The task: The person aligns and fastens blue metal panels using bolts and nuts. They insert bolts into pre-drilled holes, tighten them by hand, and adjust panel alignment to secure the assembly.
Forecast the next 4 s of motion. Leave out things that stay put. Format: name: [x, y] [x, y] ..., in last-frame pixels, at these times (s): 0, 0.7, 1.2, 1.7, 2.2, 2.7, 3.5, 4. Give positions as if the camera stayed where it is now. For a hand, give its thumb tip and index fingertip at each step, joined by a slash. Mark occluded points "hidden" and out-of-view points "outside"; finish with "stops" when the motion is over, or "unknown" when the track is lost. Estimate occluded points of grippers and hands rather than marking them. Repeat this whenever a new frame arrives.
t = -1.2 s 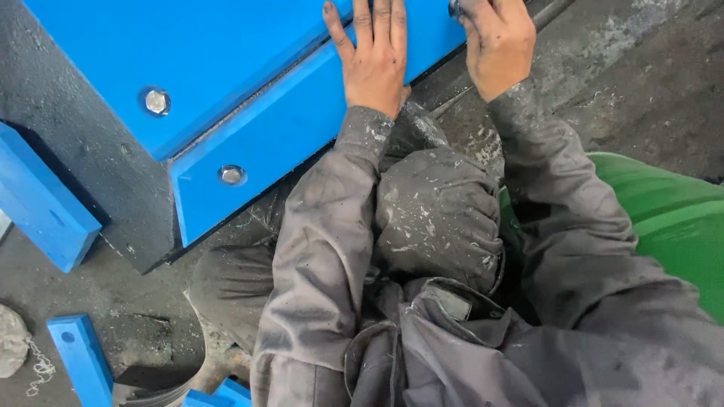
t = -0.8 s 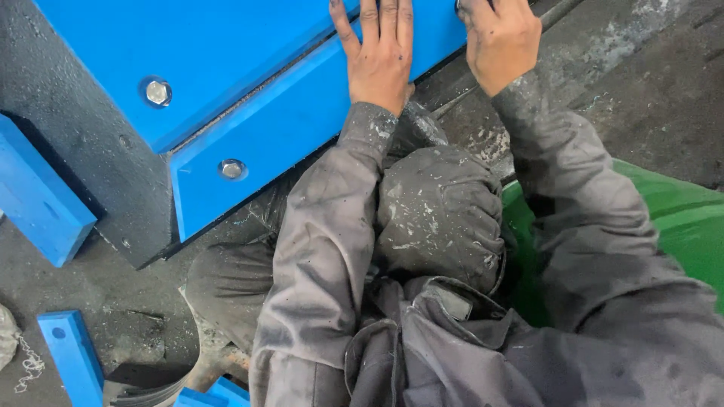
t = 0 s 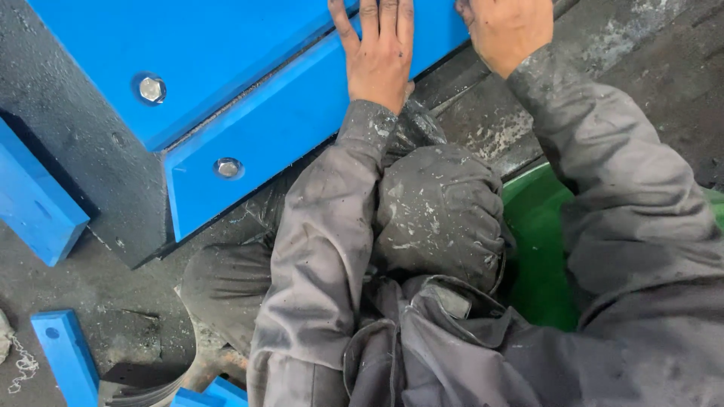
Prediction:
left hand: [402, 75]/outside [384, 40]/outside [392, 58]/outside [398, 70]/outside [389, 41]/outside [399, 81]/outside [395, 38]/outside [386, 35]/outside
right hand: [475, 6]/[472, 9] [466, 18]/[478, 14] [467, 15]/outside [470, 15]/outside [459, 10]/outside [459, 20]/outside [469, 19]/[468, 3] [462, 19]/[474, 16]

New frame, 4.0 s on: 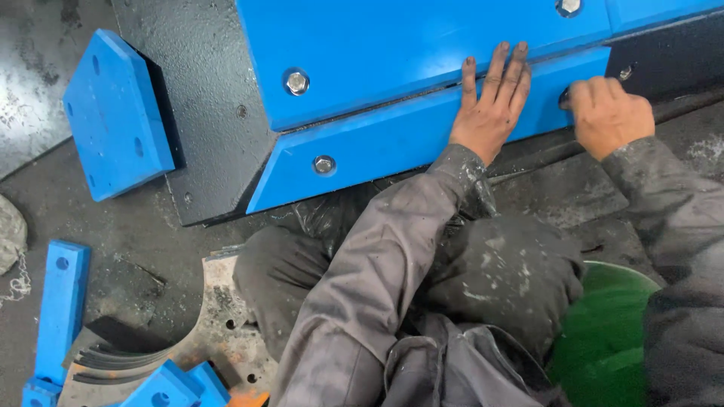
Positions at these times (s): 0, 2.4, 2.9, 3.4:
small dark metal socket: [567, 99] outside outside outside
right hand: [569, 104]/[581, 105] outside unknown

